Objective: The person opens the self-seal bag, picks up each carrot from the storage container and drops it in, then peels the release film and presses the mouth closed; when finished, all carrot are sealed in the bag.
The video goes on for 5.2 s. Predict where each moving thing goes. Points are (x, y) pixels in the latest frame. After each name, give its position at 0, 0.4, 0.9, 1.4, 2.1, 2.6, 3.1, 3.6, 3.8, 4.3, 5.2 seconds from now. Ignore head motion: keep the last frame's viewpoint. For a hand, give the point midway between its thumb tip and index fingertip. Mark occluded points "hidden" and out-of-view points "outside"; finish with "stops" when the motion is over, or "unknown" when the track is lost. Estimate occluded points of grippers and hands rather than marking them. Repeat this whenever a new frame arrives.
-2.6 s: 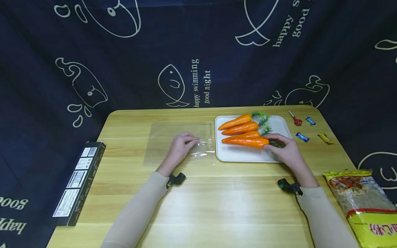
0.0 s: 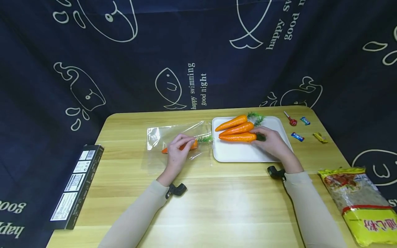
orange carrot with green top: (185, 146) (185, 146) (185, 146) (185, 146) (185, 146) (185, 146) (185, 146) (189, 146) (192, 142) (227, 185) (225, 174)
orange carrot with green top: (240, 138) (237, 134) (201, 132) (186, 139) (186, 138) (186, 138) (186, 138) (181, 137) (176, 137) (212, 181) (211, 172)
clear self-seal plastic bag: (179, 143) (179, 143) (178, 146) (178, 147) (177, 146) (178, 146) (178, 146) (182, 138) (184, 133) (210, 164) (215, 159)
left hand: (197, 140) (197, 140) (197, 140) (197, 140) (198, 140) (193, 119) (204, 125) (192, 108) (177, 99) (180, 127) (200, 121)
right hand: (254, 137) (251, 133) (212, 131) (195, 135) (208, 147) (206, 150) (206, 152) (208, 148) (213, 142) (244, 141) (244, 132)

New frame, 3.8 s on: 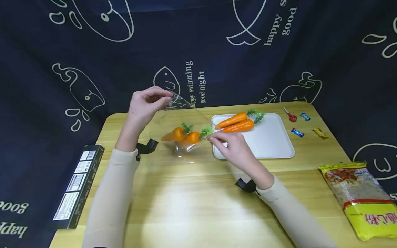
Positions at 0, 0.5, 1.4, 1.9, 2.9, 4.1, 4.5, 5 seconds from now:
orange carrot with green top: (190, 139) (225, 181) (223, 171) (213, 169) (213, 169) (217, 171) (217, 168) (215, 167)
orange carrot with green top: (174, 135) (210, 178) (210, 169) (205, 170) (204, 170) (206, 173) (205, 169) (203, 167)
clear self-seal plastic bag: (183, 131) (208, 162) (214, 157) (206, 158) (206, 161) (208, 159) (205, 156) (203, 154)
thin release film strip: hidden hidden hidden hidden hidden (219, 117) (238, 111) (260, 112)
left hand: (174, 98) (178, 125) (198, 119) (201, 122) (206, 127) (193, 123) (187, 119) (179, 119)
right hand: (212, 139) (242, 138) (243, 129) (207, 121) (211, 124) (232, 111) (259, 101) (295, 107)

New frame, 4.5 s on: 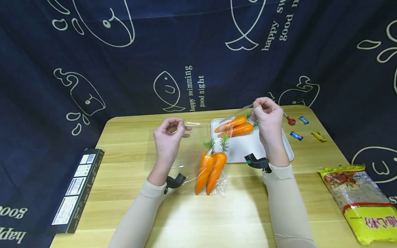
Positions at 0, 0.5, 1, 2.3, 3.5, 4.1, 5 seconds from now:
orange carrot with green top: (216, 171) (214, 169) (203, 169) (205, 168) (223, 167) stops
orange carrot with green top: (204, 172) (202, 170) (195, 171) (198, 171) (210, 167) stops
clear self-seal plastic bag: (205, 159) (203, 157) (197, 157) (199, 156) (206, 153) (206, 154) (208, 155)
thin release film strip: (236, 114) (259, 116) (275, 142) stops
right hand: (257, 105) (293, 110) (299, 126) (230, 115) (239, 128) (240, 126) (243, 127)

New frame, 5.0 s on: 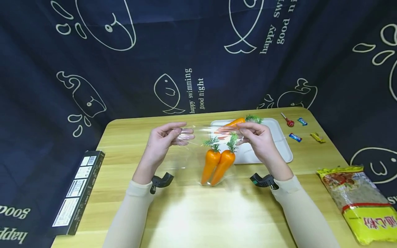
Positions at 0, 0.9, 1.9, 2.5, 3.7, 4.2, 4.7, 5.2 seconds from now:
orange carrot with green top: (224, 165) (222, 161) (217, 164) (214, 163) (223, 174) (214, 196) (211, 203) (211, 203)
orange carrot with green top: (210, 165) (209, 160) (206, 162) (205, 160) (209, 173) (201, 198) (199, 203) (199, 203)
clear self-seal plastic bag: (208, 156) (206, 152) (205, 156) (206, 155) (206, 164) (201, 189) (199, 195) (200, 197)
left hand: (187, 126) (190, 130) (197, 133) (204, 135) (191, 142) (184, 160) (178, 166) (185, 137)
right hand: (242, 128) (238, 130) (222, 131) (214, 132) (233, 139) (218, 155) (217, 157) (227, 147)

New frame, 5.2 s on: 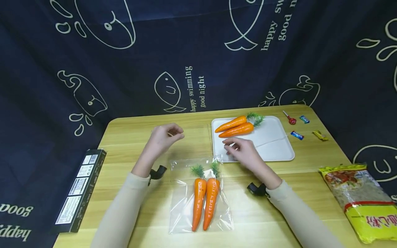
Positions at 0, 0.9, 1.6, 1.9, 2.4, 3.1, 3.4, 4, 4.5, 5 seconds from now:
orange carrot with green top: (239, 130) (239, 130) (239, 128) (237, 125) (228, 121) (190, 134) (187, 137) stops
orange carrot with green top: (233, 123) (233, 123) (233, 123) (233, 123) (233, 123) (233, 123) (233, 123) (233, 123) (232, 123) (213, 131)
left hand: (186, 136) (205, 142) (205, 142) (199, 134) (194, 125) (193, 127) (192, 127) stops
right hand: (228, 145) (253, 127) (252, 129) (253, 126) (243, 122) (197, 132) (196, 132) (249, 117) (247, 123) (227, 130)

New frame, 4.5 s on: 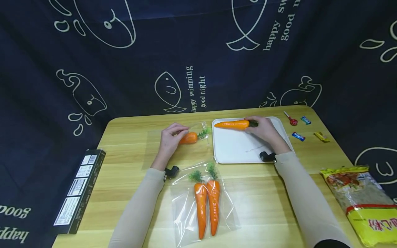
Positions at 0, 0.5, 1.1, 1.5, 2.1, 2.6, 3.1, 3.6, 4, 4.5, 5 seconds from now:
orange carrot with green top: (187, 138) (187, 138) (187, 138) (187, 138) (187, 138) (187, 138) (187, 138) (189, 126) (208, 127) (208, 133) (208, 136)
orange carrot with green top: (234, 125) (215, 133) (188, 147) (187, 150) (187, 150) (187, 150) (187, 150) (206, 126) (225, 125) (225, 132) (224, 128)
clear self-seal plastic bag: (179, 144) (179, 144) (179, 145) (180, 146) (180, 146) (180, 145) (181, 144) (197, 116) (209, 111) (210, 119) (210, 119)
left hand: (190, 130) (191, 130) (194, 131) (194, 131) (196, 132) (200, 124) (204, 120) (186, 85) (182, 88) (186, 96) (191, 98)
right hand: (248, 123) (228, 131) (198, 145) (211, 134) (202, 151) (202, 153) (202, 150) (222, 117) (238, 91) (246, 92) (238, 93)

